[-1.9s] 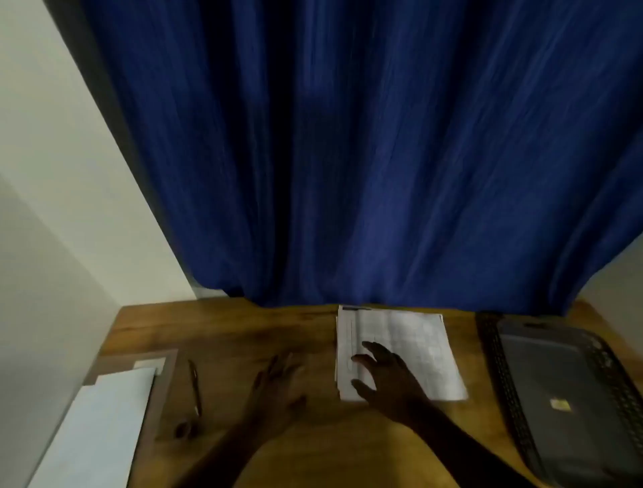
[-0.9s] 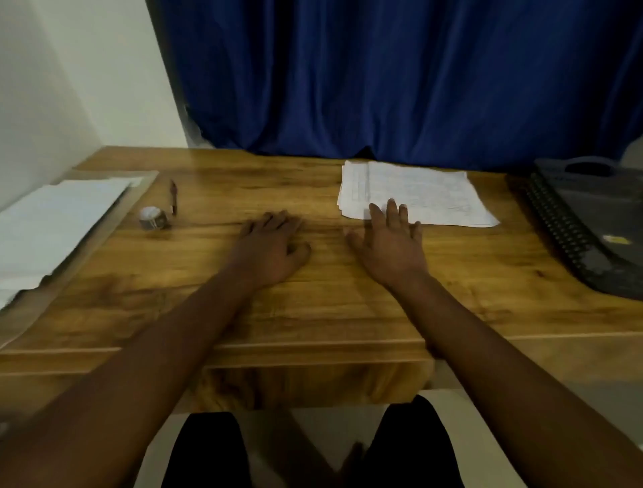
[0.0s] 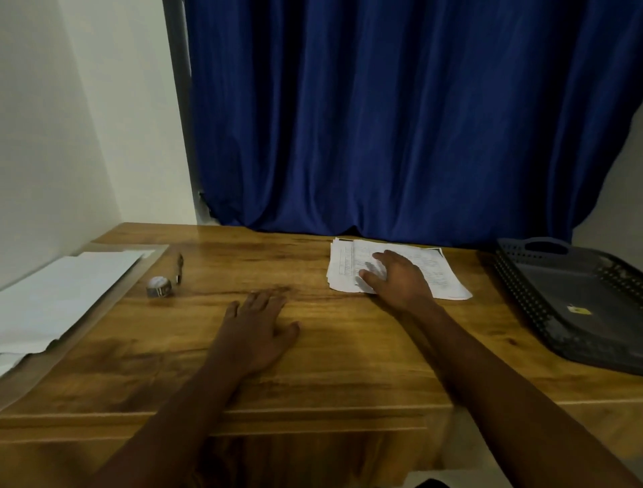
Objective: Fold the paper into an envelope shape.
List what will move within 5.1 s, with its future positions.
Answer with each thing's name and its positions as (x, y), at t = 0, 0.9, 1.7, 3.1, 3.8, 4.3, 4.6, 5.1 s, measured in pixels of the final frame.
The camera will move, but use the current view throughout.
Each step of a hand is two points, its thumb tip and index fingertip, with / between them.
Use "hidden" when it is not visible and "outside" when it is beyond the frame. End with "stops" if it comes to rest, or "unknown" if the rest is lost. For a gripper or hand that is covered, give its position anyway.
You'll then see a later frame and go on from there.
handwritten paper sheet: (396, 268) (402, 267) (386, 279) (353, 340) (330, 346) stops
left hand: (298, 322)/(288, 291) (296, 323)/(285, 295) (290, 303)/(280, 282) (292, 312)/(282, 281) (294, 338)/(289, 306) (294, 338)/(289, 307) (297, 340)/(288, 306) (309, 352)/(289, 308)
right hand: (358, 271)/(374, 253) (357, 283)/(363, 270) (345, 281)/(352, 283) (338, 339)/(349, 308) (368, 324)/(379, 300) (307, 339)/(312, 310) (377, 319)/(392, 297) (380, 324)/(402, 309)

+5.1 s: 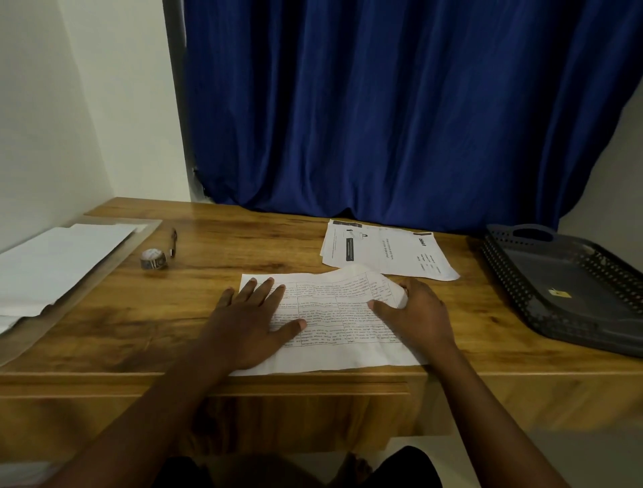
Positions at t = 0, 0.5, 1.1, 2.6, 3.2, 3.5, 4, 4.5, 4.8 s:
handwritten paper sheet: (323, 321) (322, 319) (332, 305) (282, 320) (277, 290) (263, 197) (257, 287) (266, 292) (276, 290)
left hand: (301, 323)/(282, 283) (301, 320)/(277, 282) (330, 318)/(312, 286) (246, 266)/(238, 251) (231, 263)/(215, 249) (190, 217)/(200, 208) (224, 274)/(210, 245) (244, 287)/(235, 240) (237, 301)/(259, 289)
right hand: (370, 300)/(392, 287) (399, 315)/(415, 275) (400, 317)/(408, 294) (315, 319)/(323, 309) (303, 271)/(304, 255) (316, 204)/(308, 194) (302, 307)/(288, 299) (301, 301)/(284, 283) (333, 265)/(324, 270)

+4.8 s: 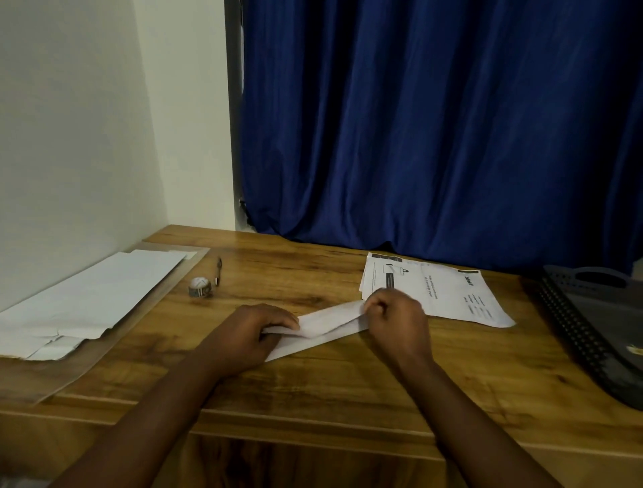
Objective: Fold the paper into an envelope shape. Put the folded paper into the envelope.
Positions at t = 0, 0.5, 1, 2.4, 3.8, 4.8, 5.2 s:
handwritten paper sheet: (316, 327) (326, 324) (309, 331) (315, 312) (347, 294) (346, 303) (354, 294)
long white envelope: (95, 293) (95, 293) (95, 293) (95, 293) (95, 293) (123, 194) (279, 160)
left hand: (277, 336)/(299, 325) (290, 344)/(301, 332) (290, 340)/(299, 308) (273, 305)/(271, 295) (186, 246)/(186, 235) (97, 179)/(98, 197) (268, 212)/(266, 205)
right hand: (375, 304)/(365, 309) (309, 345)/(299, 312) (332, 330)/(334, 298) (350, 284)/(351, 290) (350, 299)/(346, 286) (343, 288)/(352, 261) (349, 268)/(342, 265)

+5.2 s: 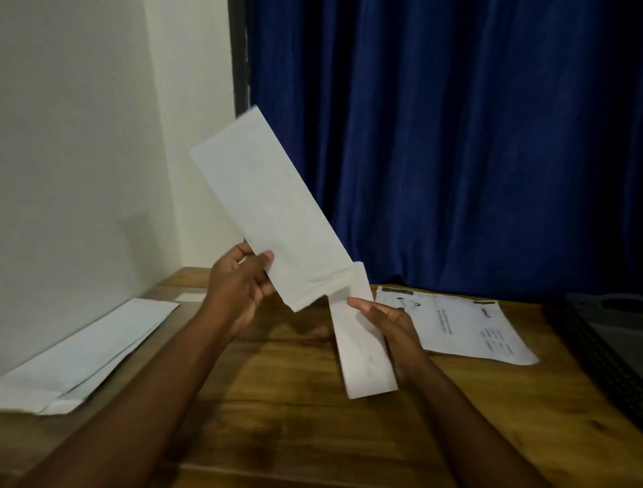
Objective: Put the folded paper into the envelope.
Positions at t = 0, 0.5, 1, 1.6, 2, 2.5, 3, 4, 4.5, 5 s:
handwritten paper sheet: (360, 334) (376, 313) (367, 280) (373, 284) (372, 297) (372, 288) (362, 301) (375, 317) (351, 296) (345, 292)
long white envelope: (273, 209) (325, 244) (328, 263) (321, 286) (259, 276) (272, 274) (266, 276) (302, 278) (279, 282) (309, 283)
left hand: (270, 254)/(268, 248) (328, 274)/(326, 261) (337, 265)/(344, 271) (337, 265)/(336, 282) (269, 244)/(270, 268) (283, 245)/(284, 269) (283, 246)/(281, 270) (328, 260)/(304, 277) (299, 255)/(289, 282) (325, 258)/(329, 281)
right hand: (353, 307)/(347, 303) (367, 284)/(368, 292) (365, 300)/(365, 292) (361, 297)/(368, 290) (371, 294)/(385, 253) (375, 288)/(375, 276) (365, 295)/(365, 290) (355, 308)/(365, 297) (375, 303)/(380, 301) (357, 299)/(360, 291)

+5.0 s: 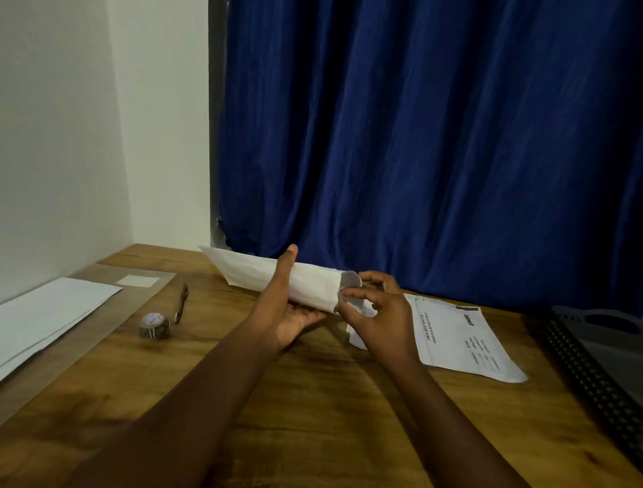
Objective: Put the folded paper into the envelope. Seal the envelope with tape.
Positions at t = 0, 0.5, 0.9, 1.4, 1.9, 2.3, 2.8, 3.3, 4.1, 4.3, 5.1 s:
handwritten paper sheet: (325, 290) (320, 284) (315, 279) hidden hidden hidden hidden hidden hidden hidden hidden
long white envelope: (284, 279) (304, 282) (311, 263) (399, 240) (322, 369) (347, 404) (332, 422) (314, 393) (253, 366) (239, 411) (236, 428)
left hand: (306, 249)/(306, 275) (322, 257)/(335, 279) (283, 240)/(328, 258) (288, 241)/(300, 274) (317, 296)/(313, 300) (324, 308)/(329, 303) (343, 324)/(340, 311) (347, 328)/(335, 322) (246, 368)/(270, 354) (241, 433)/(268, 389) (213, 380)/(221, 356)
right hand: (338, 300)/(342, 290) (344, 301)/(344, 295) (331, 311)/(363, 252) (416, 257)/(415, 269) (338, 321)/(333, 314) (354, 303)/(354, 291) (341, 315)/(347, 324) (357, 304)/(359, 310) (336, 348)/(328, 347) (344, 391)/(331, 388) (342, 415)/(338, 366)

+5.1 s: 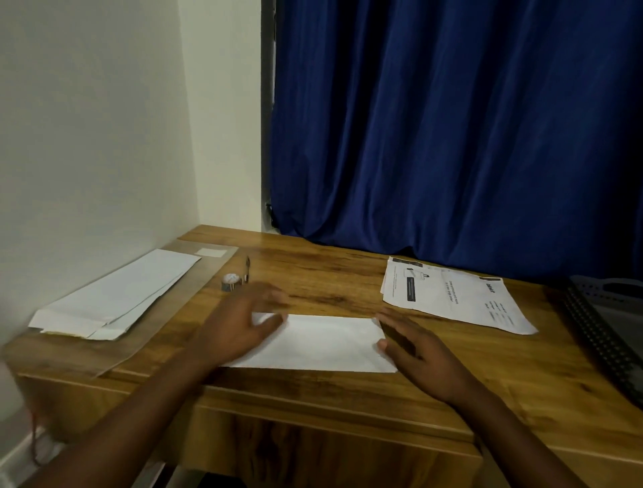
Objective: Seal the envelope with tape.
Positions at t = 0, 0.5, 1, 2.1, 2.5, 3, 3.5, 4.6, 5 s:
small patterned tape roll: (231, 282) (232, 279) (339, 285) (312, 282) (312, 294) stops
small piece of tape: hidden hidden hidden (365, 278) (366, 295) (348, 320) (346, 323) stops
left hand: (286, 314)/(290, 299) (243, 277)/(239, 275) (351, 293)/(347, 277) (320, 288)/(316, 268) (321, 293)/(319, 268) (352, 351)/(347, 326) (353, 350)/(346, 318) (350, 350)/(351, 321) (351, 352)/(345, 322)
right hand: (380, 343)/(376, 312) (383, 338)/(381, 312) (351, 278)/(345, 271) (369, 277)/(366, 275) (367, 286)/(366, 291) (344, 314)/(346, 314) (345, 322)/(345, 321) (335, 313)/(348, 305) (334, 313)/(345, 302)

